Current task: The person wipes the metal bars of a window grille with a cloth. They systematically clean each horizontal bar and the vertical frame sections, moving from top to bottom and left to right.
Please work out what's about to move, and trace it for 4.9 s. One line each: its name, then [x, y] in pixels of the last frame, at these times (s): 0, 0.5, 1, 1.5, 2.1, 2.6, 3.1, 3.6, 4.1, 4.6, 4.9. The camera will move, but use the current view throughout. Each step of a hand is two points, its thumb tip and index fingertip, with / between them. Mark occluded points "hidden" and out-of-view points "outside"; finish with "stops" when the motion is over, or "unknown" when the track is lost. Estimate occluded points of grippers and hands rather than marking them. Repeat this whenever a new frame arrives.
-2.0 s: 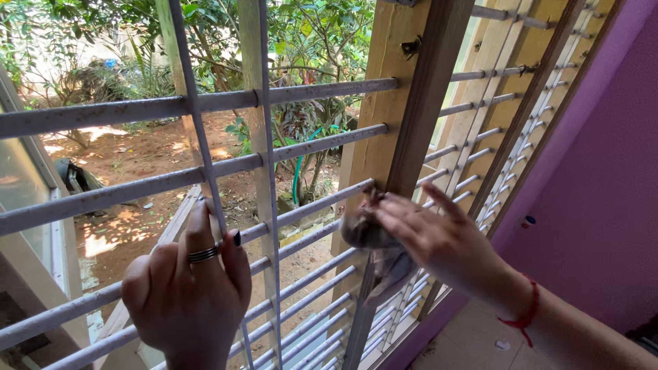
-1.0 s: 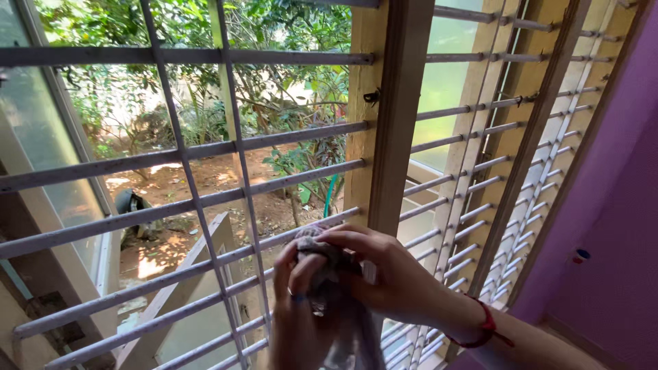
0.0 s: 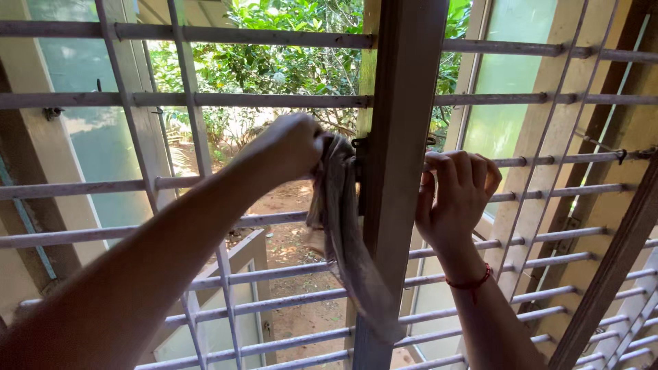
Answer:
grey-brown cleaning cloth: [337, 200] [331, 169] [340, 152] [327, 231] [320, 245] [344, 201] [353, 214] [347, 274] [335, 301] [320, 291] [311, 336]
left hand: [321, 151]/[318, 166] [342, 44]/[341, 40] [352, 110]/[353, 93] [336, 186]/[337, 187] [342, 190]/[339, 195] [312, 260]/[311, 248] [341, 219]/[348, 206] [341, 246]/[348, 243] [346, 251]/[349, 252] [338, 220]/[340, 217] outside/[309, 359]
right hand: [428, 171]/[424, 161] [420, 177]/[419, 165] [421, 179]/[421, 166] [430, 183]/[433, 159] [310, 271]/[331, 222] [323, 263]/[330, 225] [419, 260]/[411, 269] [356, 295]/[361, 282] [332, 329]/[327, 311] [322, 305]/[323, 291] [323, 317]/[322, 314]

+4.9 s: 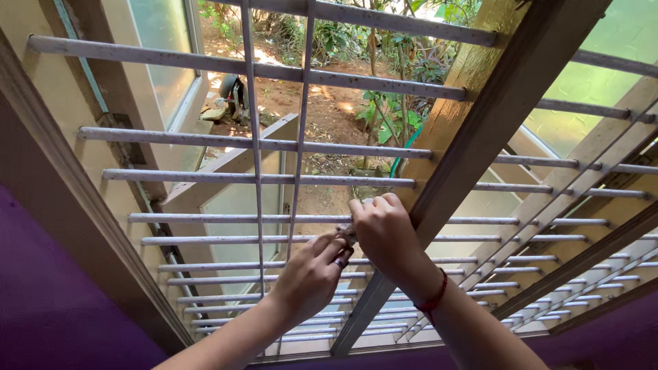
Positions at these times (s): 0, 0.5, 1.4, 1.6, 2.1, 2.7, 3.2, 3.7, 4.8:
grey-brown cleaning cloth: [350, 232] [382, 206] [372, 210] [370, 207] [356, 237] [370, 254] [350, 245] [342, 276] [361, 227]
left hand: [346, 260]/[348, 250] [375, 204]/[382, 183] [386, 220]/[386, 225] [379, 216]/[378, 215] [333, 290]/[339, 258] [365, 266]/[370, 257] [351, 285]/[355, 264] [341, 312]/[352, 299] [366, 236]/[367, 226]
right hand: [361, 218]/[360, 216] [419, 252]/[405, 239] [368, 264]/[358, 243] [370, 260]/[358, 242] [360, 256]/[354, 248] [385, 289]/[376, 275] [357, 273]/[352, 253] [347, 258]/[349, 257] [402, 318]/[396, 301]

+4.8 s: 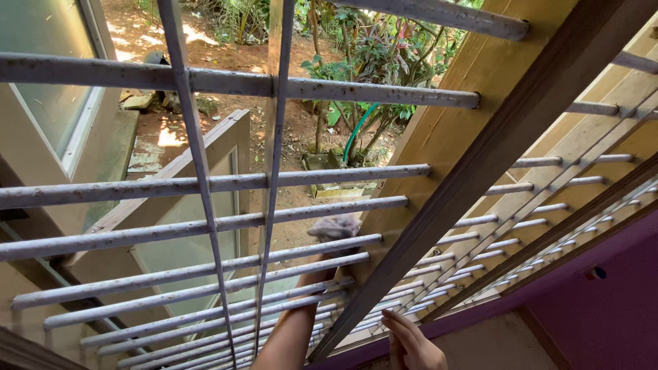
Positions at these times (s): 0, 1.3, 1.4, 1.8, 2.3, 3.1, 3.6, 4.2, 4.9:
grey-brown cleaning cloth: [335, 229] [337, 239] [341, 244] [343, 286] [379, 268] [399, 258] [315, 261] [272, 250] [182, 276]
left hand: [342, 240]/[342, 227] [338, 233]/[339, 227] [344, 237]/[347, 229] [332, 274]/[341, 273] [359, 250]/[355, 230] [401, 278]/[392, 228] [163, 287]/[186, 276] [169, 241]/[161, 243] [175, 249]/[165, 243]
right hand: [394, 334]/[386, 316] [400, 252]/[429, 234] [400, 255]/[430, 236] [402, 259]/[432, 242] [379, 279]/[408, 260] [368, 316]/[386, 288] [297, 308]/[322, 258] [238, 269]/[253, 241] [214, 258]/[203, 206]

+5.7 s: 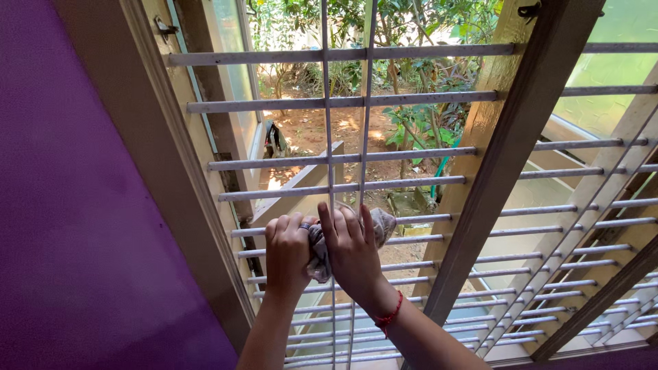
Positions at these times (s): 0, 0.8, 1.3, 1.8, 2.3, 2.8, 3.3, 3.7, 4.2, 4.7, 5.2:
grey-brown cleaning cloth: [334, 242] [333, 263] [341, 314] [266, 239] [316, 211] [304, 225] [261, 230] [299, 226] [266, 198] [256, 193] [400, 181]
left hand: [313, 242]/[311, 223] [315, 231]/[313, 224] [317, 249]/[312, 224] [275, 270]/[261, 251] [298, 238]/[312, 217] [322, 247]/[324, 231] [258, 236]/[266, 218] [294, 221]/[303, 200] [285, 215]/[270, 181] [253, 204]/[261, 180] [427, 207]/[424, 177]
right hand: [329, 235]/[323, 199] [333, 241]/[319, 210] [348, 297]/[331, 271] [354, 267]/[351, 245] [365, 240]/[362, 231] [367, 242]/[365, 234] [369, 233]/[369, 221] [369, 228]/[370, 223] [371, 226]/[371, 222] [374, 231]/[372, 219] [356, 252]/[351, 230]

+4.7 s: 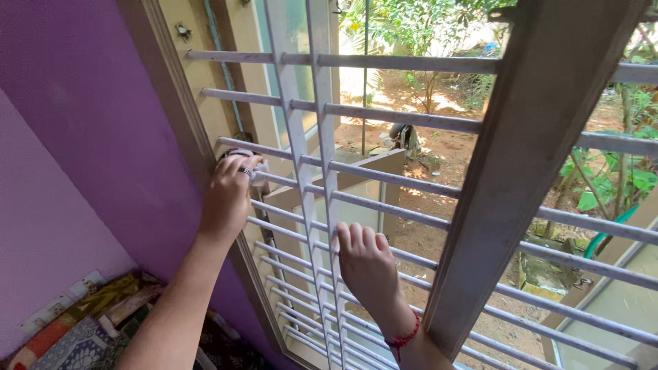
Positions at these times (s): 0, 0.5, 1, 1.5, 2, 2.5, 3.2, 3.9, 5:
grey-brown cleaning cloth: [247, 166] [368, 194] [360, 192] [274, 170] [283, 172] [303, 246] [319, 221] [315, 227] [317, 234]
left hand: [243, 175]/[254, 157] [401, 235]/[396, 198] [338, 211]/[354, 188] [298, 196]/[257, 167] [309, 170]/[266, 144] [312, 255]/[287, 218] [314, 239]/[312, 184] [316, 245]/[314, 209] [316, 244]/[317, 215]
right hand: [344, 239]/[345, 227] [342, 257]/[342, 233] [350, 242]/[350, 232] [346, 251]/[346, 232] [345, 243]/[348, 232] [353, 255]/[354, 231] [348, 249]/[355, 230] [344, 250]/[346, 221] [340, 242]/[341, 218]

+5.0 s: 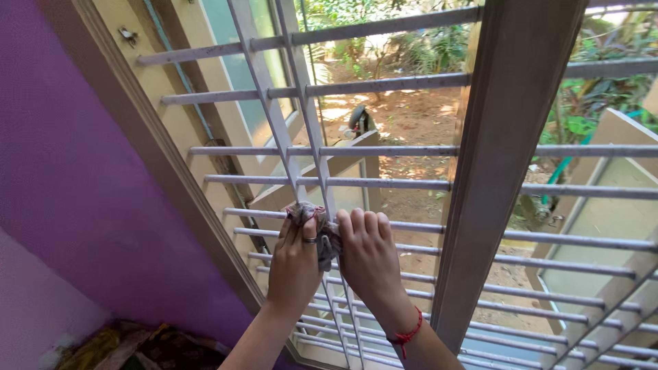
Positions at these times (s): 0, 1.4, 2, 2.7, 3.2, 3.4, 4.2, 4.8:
grey-brown cleaning cloth: [319, 234] [365, 166] [348, 192] [385, 297] [381, 289] [386, 285] [389, 363] [374, 275]
left hand: [318, 245]/[316, 215] [276, 188]/[271, 175] [266, 182]/[258, 177] [268, 181]/[261, 170] [271, 179]/[263, 172] [271, 178]/[263, 172] [265, 181]/[258, 171] [267, 187]/[264, 168]
right hand: [346, 237]/[342, 212] [337, 167]/[363, 165] [342, 192]/[354, 166] [397, 233]/[383, 201] [411, 265]/[405, 236] [414, 280]/[408, 248] [437, 336]/[429, 324] [386, 264]/[381, 233]

